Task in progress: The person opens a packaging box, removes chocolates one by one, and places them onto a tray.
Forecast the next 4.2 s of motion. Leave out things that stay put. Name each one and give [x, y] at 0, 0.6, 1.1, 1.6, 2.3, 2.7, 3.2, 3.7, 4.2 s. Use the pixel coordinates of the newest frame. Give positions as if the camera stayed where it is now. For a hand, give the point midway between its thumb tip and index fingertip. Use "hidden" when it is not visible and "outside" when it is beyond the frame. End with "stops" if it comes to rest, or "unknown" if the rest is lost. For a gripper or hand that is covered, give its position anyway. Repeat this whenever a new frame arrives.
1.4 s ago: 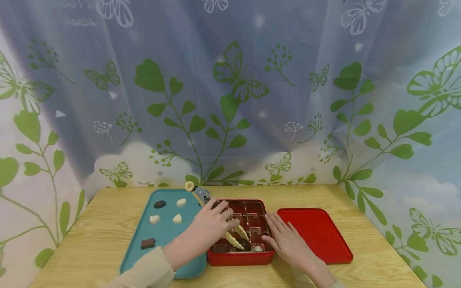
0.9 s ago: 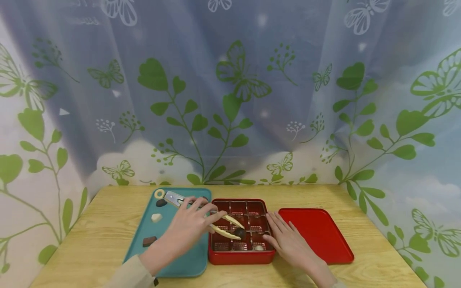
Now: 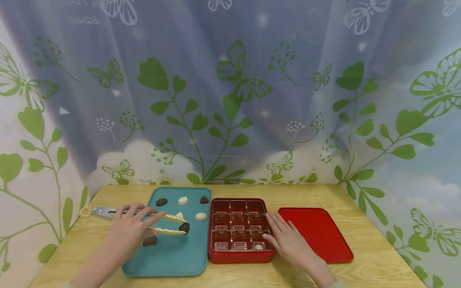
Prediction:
metal tongs with cream tips: [135, 218] [129, 225] [131, 225] [152, 217] [201, 208] [223, 208] [235, 209] [251, 210] [254, 213]
round dark chocolate: [184, 228] [175, 238] stops
left hand: [167, 219] [160, 225] [165, 224] [182, 217] [224, 211] [242, 214] [251, 217] [260, 218] [262, 224]

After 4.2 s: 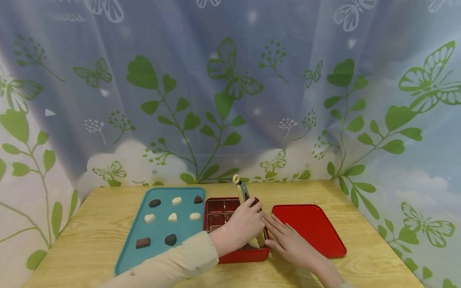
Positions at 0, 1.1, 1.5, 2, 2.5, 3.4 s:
metal tongs with cream tips: [249, 212] [198, 202] [160, 205] [148, 218] [150, 224] [103, 235]
round white chocolate: hidden [239, 218] [206, 214] [192, 232] [192, 239] [192, 239]
left hand: [257, 223] [220, 204] [189, 207] [176, 220] [177, 223] [129, 217]

